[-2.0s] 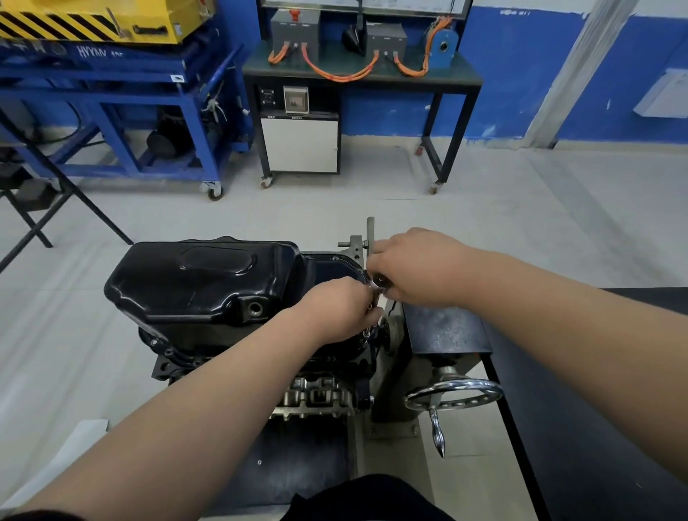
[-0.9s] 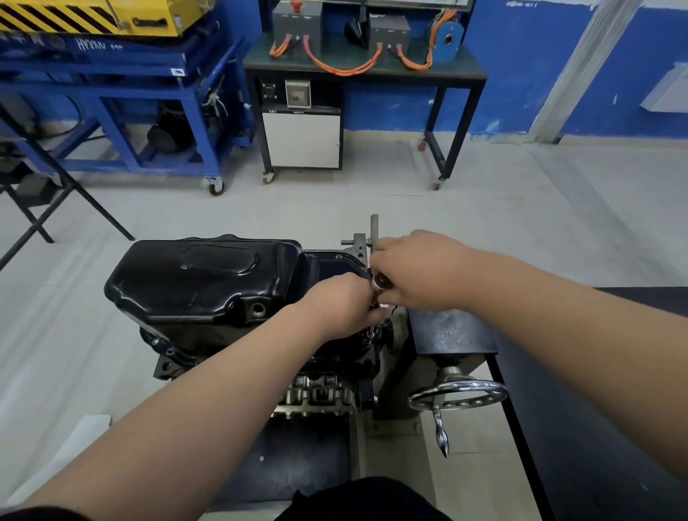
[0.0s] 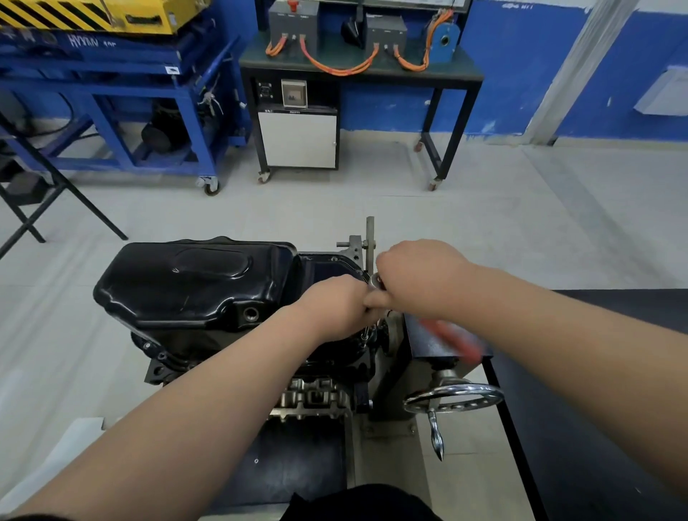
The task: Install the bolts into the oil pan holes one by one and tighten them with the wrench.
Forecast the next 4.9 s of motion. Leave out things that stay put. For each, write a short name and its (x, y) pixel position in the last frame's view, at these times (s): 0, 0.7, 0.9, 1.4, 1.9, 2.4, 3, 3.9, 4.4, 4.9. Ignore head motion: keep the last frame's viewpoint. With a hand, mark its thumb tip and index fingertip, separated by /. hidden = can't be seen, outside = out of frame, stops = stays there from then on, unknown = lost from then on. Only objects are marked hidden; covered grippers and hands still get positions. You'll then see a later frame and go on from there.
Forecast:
red-handled ratchet wrench with extension: (421, 320) (392, 326) (385, 287) (414, 323) (411, 324) (385, 295) (384, 300) (380, 312) (361, 308) (370, 311)
handful of metal bolts: hidden hidden hidden hidden hidden hidden (331, 355) (350, 355) (340, 362) (330, 369)
left hand: (384, 303)/(360, 318) (383, 307)/(378, 315) (379, 311)/(361, 316) (385, 308)/(364, 317) (377, 305)/(360, 315) (388, 316)/(360, 319) (338, 328)/(350, 336) (334, 282)/(372, 324) (328, 278)/(356, 321) (339, 299)/(349, 322)
right hand: (362, 287)/(392, 286) (356, 282)/(399, 285) (379, 298)/(375, 281) (363, 288)/(401, 290) (362, 298)/(396, 293) (374, 310)/(374, 288) (368, 301)/(381, 299) (342, 304)/(342, 297) (332, 300)/(330, 302) (346, 306)/(351, 309)

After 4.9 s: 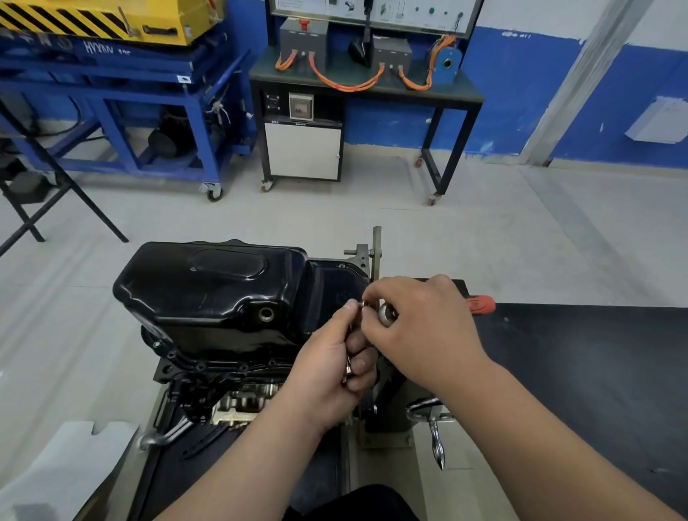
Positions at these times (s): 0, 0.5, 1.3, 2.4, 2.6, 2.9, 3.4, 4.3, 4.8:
red-handled ratchet wrench with extension: (387, 313) (431, 288) (409, 323) (370, 331) (345, 320) (338, 336) (336, 339) (336, 341) (337, 345)
handful of metal bolts: (347, 367) (304, 354) (322, 374) (344, 395) (348, 389) (338, 395) stops
metal oil pan bolt: hidden (305, 310) (325, 333) (340, 364) (339, 365) (336, 364) hidden hidden hidden
left hand: (356, 301)/(367, 322) (302, 301)/(312, 310) (324, 325)/(327, 338) (341, 360)/(345, 366) stops
right hand: (364, 307)/(368, 310) (407, 288)/(416, 294) (383, 326)/(390, 321) (359, 334)/(347, 324) (343, 317)/(318, 310) (326, 310)/(322, 307) (324, 313)/(323, 303) (334, 314)/(326, 316) (331, 314)/(329, 301)

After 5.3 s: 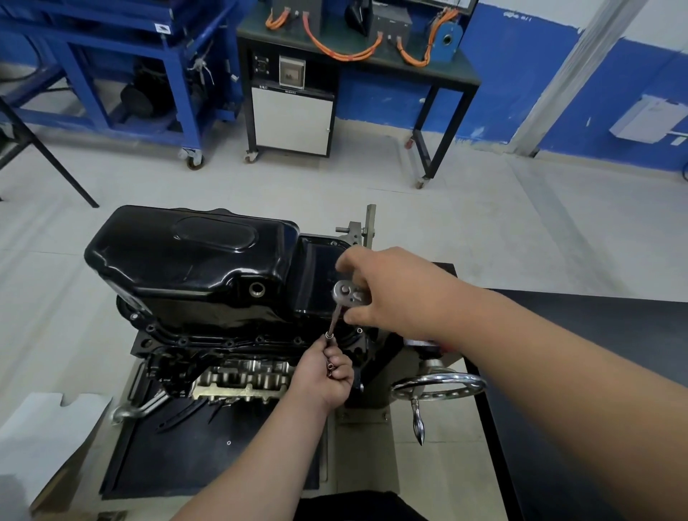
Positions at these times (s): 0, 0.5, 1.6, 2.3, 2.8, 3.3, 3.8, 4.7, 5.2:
red-handled ratchet wrench with extension: (350, 295) (369, 352) (340, 338) (352, 292) (375, 336) (356, 326) (347, 340) (357, 340) (349, 297)
left hand: (329, 334)/(334, 339) (331, 336)/(332, 347) (330, 313)/(333, 323) (352, 312)/(333, 315) (353, 307)/(331, 316) (349, 301)/(329, 310) (341, 302)/(331, 307) (336, 309)/(321, 315) (345, 314)/(331, 309)
right hand: (338, 310)/(337, 271) (316, 313)/(348, 308) (317, 282)/(359, 294) (351, 292)/(350, 278) (333, 292)/(378, 297) (329, 279)/(374, 292) (322, 283)/(357, 301) (322, 296)/(363, 302) (344, 299)/(339, 281)

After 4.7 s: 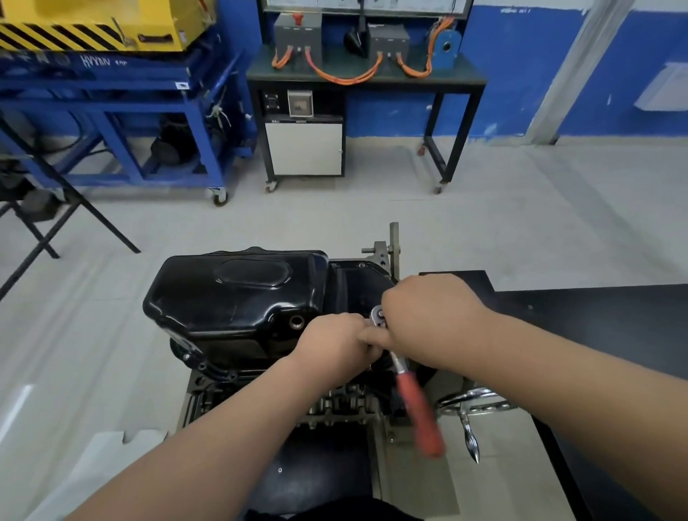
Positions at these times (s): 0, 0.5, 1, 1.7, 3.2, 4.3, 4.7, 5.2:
red-handled ratchet wrench with extension: (399, 363) (385, 321) (380, 310) (380, 313) (409, 360) (379, 313) (382, 313) (399, 361)
right hand: (360, 325)/(400, 326) (381, 325)/(374, 308) (361, 317)/(389, 309) (372, 320)/(378, 306) (365, 326)/(399, 321) (362, 319)/(386, 316) (367, 325)/(393, 318) (362, 311)/(400, 320)

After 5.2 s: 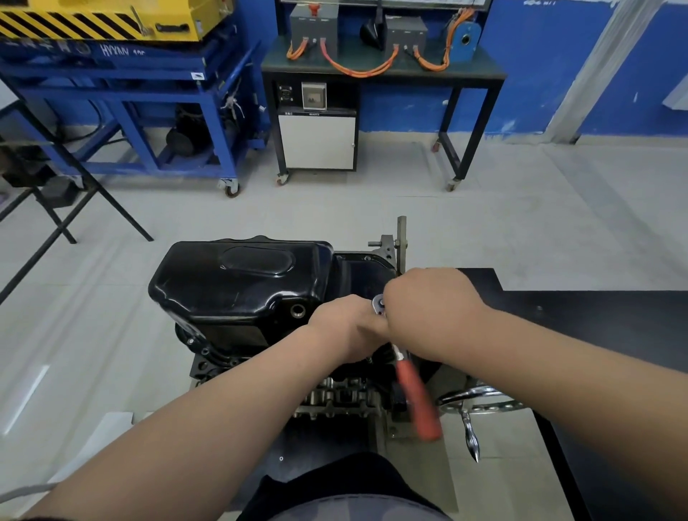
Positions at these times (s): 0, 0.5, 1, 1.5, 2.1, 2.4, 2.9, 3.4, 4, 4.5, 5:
red-handled ratchet wrench with extension: (399, 353) (383, 312) (379, 310) (387, 358) (388, 311) (416, 339) (387, 307) (381, 309) (414, 349) (381, 317) (380, 320)
left hand: (371, 321)/(365, 333) (379, 331)/(369, 335) (385, 331)/(367, 333) (371, 325)/(363, 336) (383, 335)/(373, 333) (374, 324)/(366, 334) (380, 330)/(371, 333) (379, 331)/(368, 334) (375, 322)/(365, 334) (384, 336)/(364, 341) (357, 344)/(363, 361)
right hand: (363, 301)/(401, 311) (376, 319)/(378, 303) (371, 314)/(378, 302) (352, 318)/(399, 317) (385, 307)/(376, 291) (365, 312)/(389, 298) (384, 314)/(373, 295) (382, 315)/(371, 303) (358, 320)/(391, 303) (374, 319)/(404, 313) (371, 325)/(372, 320)

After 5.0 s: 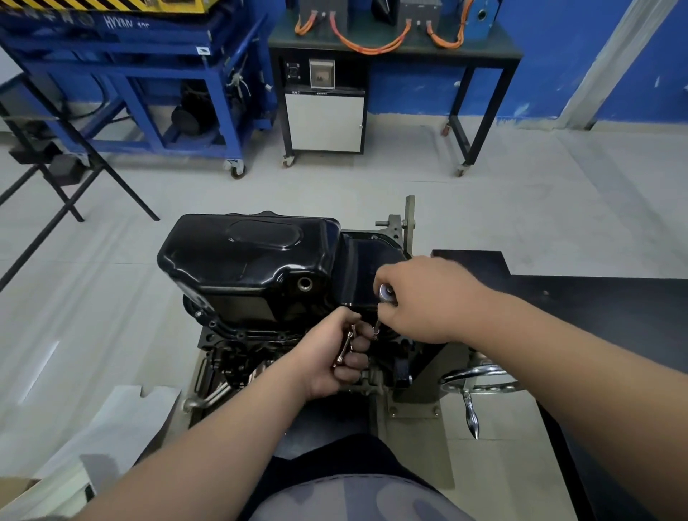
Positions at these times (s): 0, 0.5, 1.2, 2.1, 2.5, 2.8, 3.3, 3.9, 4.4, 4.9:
red-handled ratchet wrench with extension: (387, 293) (430, 244) (437, 256) (447, 246) (449, 230) (446, 223) (436, 238) (376, 303) (375, 315) (337, 308)
handful of metal bolts: (345, 346) (344, 337) (294, 339) (295, 356) (284, 324) (278, 303) (295, 290) (345, 368) (346, 361) (326, 372)
metal oil pan bolt: hidden hidden (319, 308) (333, 326) (316, 292) (306, 269) (296, 256) (351, 340) (349, 334) (341, 334)
left hand: (362, 318)/(369, 334) (369, 291)/(383, 297) (317, 306)/(332, 316) (345, 321)/(340, 336) (309, 287)/(326, 300) (295, 268)/(316, 268) (282, 247)/(302, 245) (351, 333)/(357, 343) (352, 331)/(353, 335) (332, 328)/(346, 346)
right hand: (378, 297)/(379, 293) (433, 238)/(429, 244) (442, 242)/(434, 245) (461, 229)/(451, 235) (460, 217)/(447, 222) (456, 213)/(445, 220) (448, 229)/(435, 234) (363, 304)/(361, 298) (360, 316)/(357, 305) (324, 279)/(316, 276)

